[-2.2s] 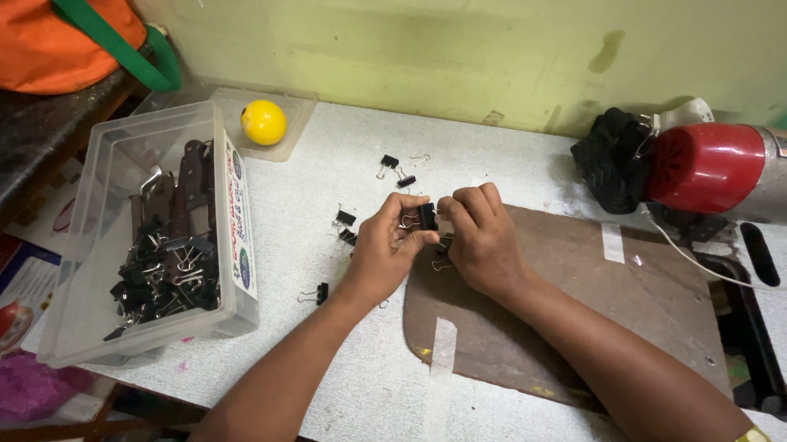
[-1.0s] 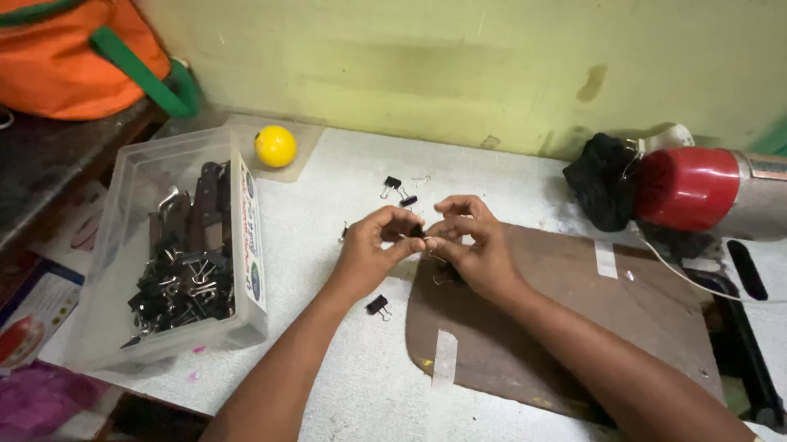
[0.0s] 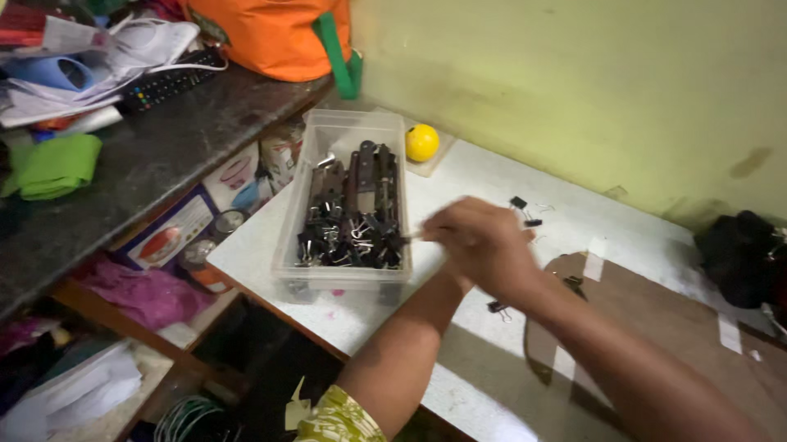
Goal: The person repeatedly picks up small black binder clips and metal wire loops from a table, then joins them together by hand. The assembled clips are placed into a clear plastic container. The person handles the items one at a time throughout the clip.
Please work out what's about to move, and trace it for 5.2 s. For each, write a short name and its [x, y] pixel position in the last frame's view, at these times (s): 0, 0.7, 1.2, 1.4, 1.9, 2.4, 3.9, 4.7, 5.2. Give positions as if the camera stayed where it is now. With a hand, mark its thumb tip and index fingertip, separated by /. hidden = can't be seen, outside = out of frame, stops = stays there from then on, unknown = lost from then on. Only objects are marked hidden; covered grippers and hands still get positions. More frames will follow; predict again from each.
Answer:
black binder clip: [565, 296] [565, 296] [565, 296] [554, 295] [526, 264] [524, 254] [468, 226] hidden hidden
small black binder clip: hidden hidden hidden hidden hidden hidden [494, 241] [538, 256] [534, 244]
left hand: [521, 230]/[512, 218] [524, 238]/[518, 212] [502, 251]/[519, 235] [535, 282]/[551, 258] [545, 248]/[539, 249] [552, 235]/[544, 228] [475, 233]/[468, 224] [483, 236]/[471, 229] [490, 246]/[484, 238]
right hand: [439, 236]/[432, 227] [487, 194]/[485, 182] [574, 277]/[568, 264] [571, 286]/[567, 272] [546, 261]/[555, 260] [551, 250]/[553, 241] [494, 249]/[485, 223] [537, 247]/[537, 243] [516, 250]/[519, 246]

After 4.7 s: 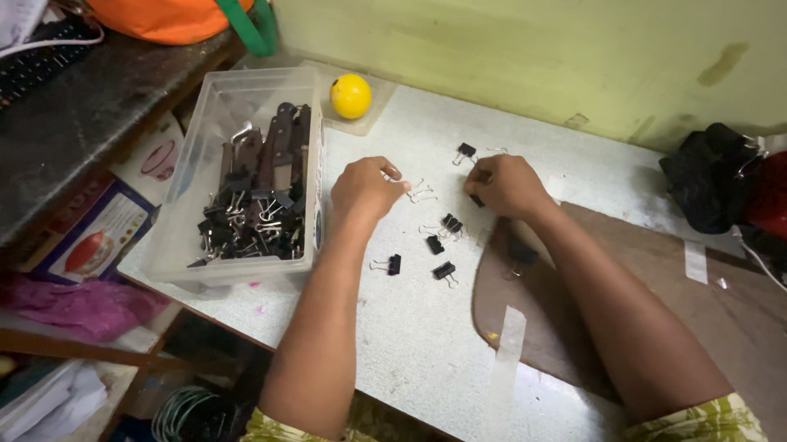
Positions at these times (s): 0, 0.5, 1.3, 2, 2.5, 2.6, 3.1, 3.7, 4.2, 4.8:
left hand: [407, 186]/[395, 180] [419, 196]/[412, 188] [401, 189]/[399, 188] [416, 220]/[412, 196] [418, 223]/[414, 215] [418, 223]/[414, 211] [421, 221]/[415, 204] [420, 221]/[412, 210] [420, 221]/[409, 209] [432, 209]/[420, 204]
right hand: [471, 188]/[472, 183] [446, 197]/[450, 191] [442, 208]/[439, 208] [435, 219]/[437, 198] [432, 219]/[440, 206] [433, 221]/[440, 207] [433, 220]/[437, 211] [431, 223]/[442, 208] [432, 221]/[439, 209] [508, 190]/[505, 181]

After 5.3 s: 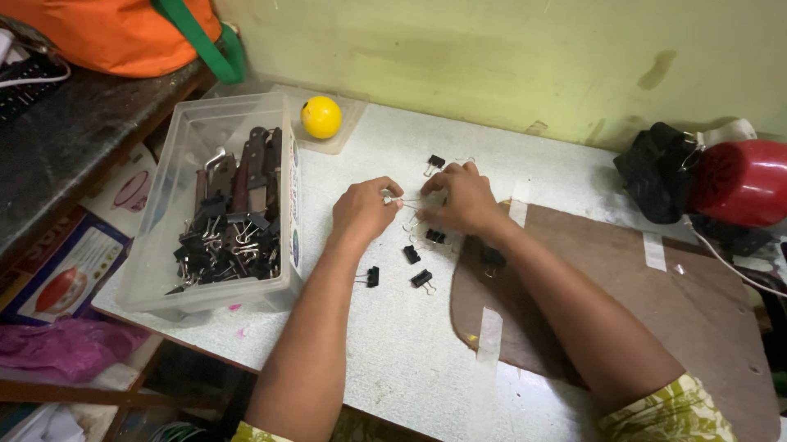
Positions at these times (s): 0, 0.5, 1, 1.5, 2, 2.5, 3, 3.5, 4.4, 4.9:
black binder clip: hidden hidden [387, 206] [399, 207] [426, 183] [416, 180] [412, 169] [402, 168] [412, 168] [418, 173]
metal wire loop handle: [411, 201] [411, 204] [428, 177] [457, 186] [454, 171] [450, 153] [451, 144] [448, 152] [443, 166] [450, 156]
left hand: [400, 204]/[397, 195] [401, 207]/[397, 199] [414, 185]/[413, 188] [414, 170]/[405, 177] [423, 178]/[406, 139] [409, 166]/[403, 137] [421, 173]/[421, 157] [407, 172]/[402, 159] [415, 173]/[409, 164] [412, 166]/[414, 166]
right hand: [423, 216]/[427, 194] [424, 219]/[426, 198] [431, 192]/[418, 158] [441, 165]/[435, 166] [412, 198]/[418, 194] [425, 173]/[428, 170] [432, 158]/[432, 157] [446, 161]/[444, 166] [437, 157]/[433, 162] [439, 155]/[438, 153]

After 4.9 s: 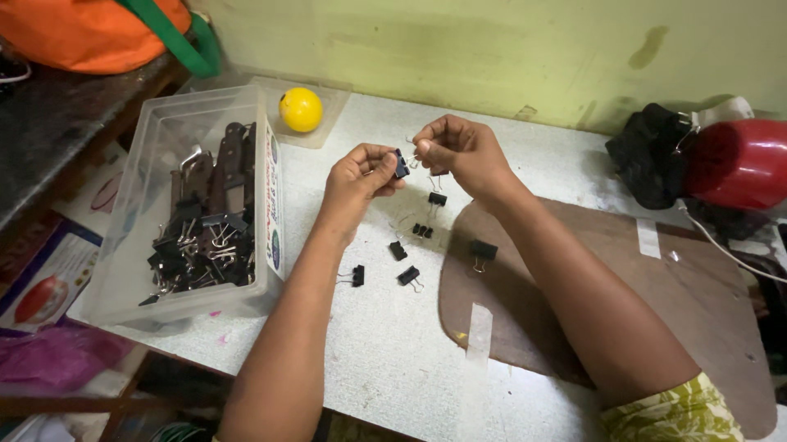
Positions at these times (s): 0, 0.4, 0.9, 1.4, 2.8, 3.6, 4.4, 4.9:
right hand: [420, 144]/[419, 143] [418, 148]/[420, 148] [415, 152]/[417, 152] [416, 169]/[411, 155] [428, 177]/[405, 154] [423, 178]/[410, 156] [430, 140]/[421, 127] [415, 144]/[422, 144]

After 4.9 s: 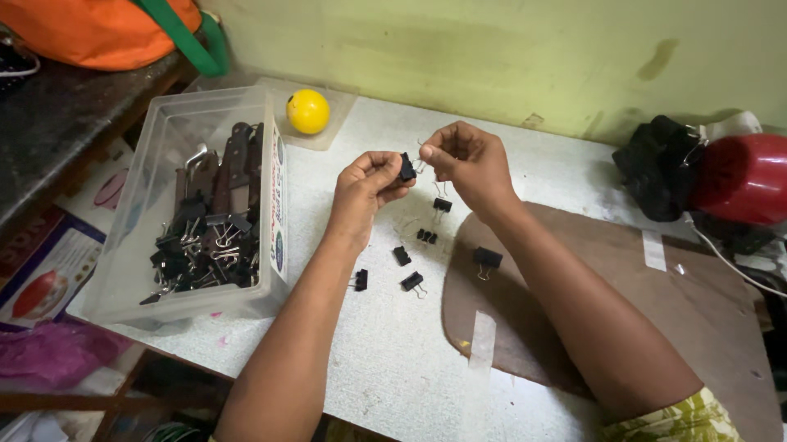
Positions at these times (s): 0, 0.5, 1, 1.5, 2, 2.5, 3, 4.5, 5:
right hand: [424, 149]/[431, 150] [423, 153]/[429, 152] [419, 159]/[424, 158] [432, 168]/[416, 150] [433, 173]/[421, 151] [434, 167]/[422, 149] [433, 169]/[426, 151] [448, 164]/[431, 158] [439, 173]/[428, 158]

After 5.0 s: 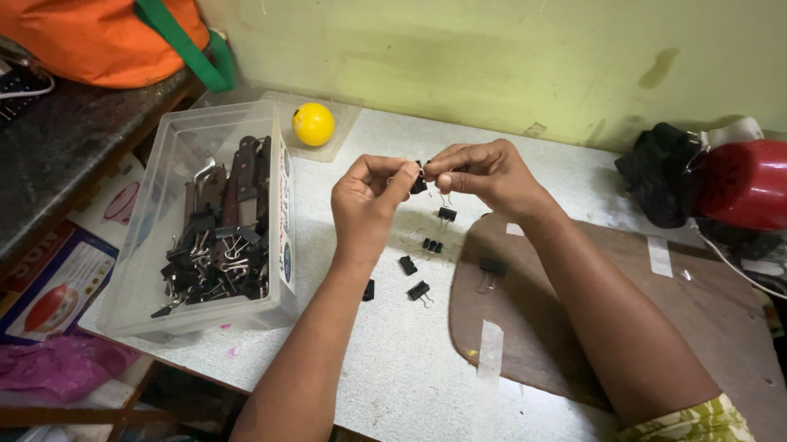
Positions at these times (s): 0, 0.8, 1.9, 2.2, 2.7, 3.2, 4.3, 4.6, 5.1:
left hand: [410, 169]/[402, 169] [403, 168]/[400, 161] [408, 166]/[403, 167] [407, 166]/[403, 166] [395, 163]/[390, 162] [391, 161]/[392, 164] [398, 168]/[395, 173] stops
right hand: [442, 184]/[432, 169] [440, 154]/[432, 157] [430, 171]/[429, 178] [433, 174]/[426, 158] [428, 172]/[416, 153] [430, 167]/[419, 155] [433, 175]/[417, 161] [424, 178]/[415, 164] [427, 182]/[416, 160]

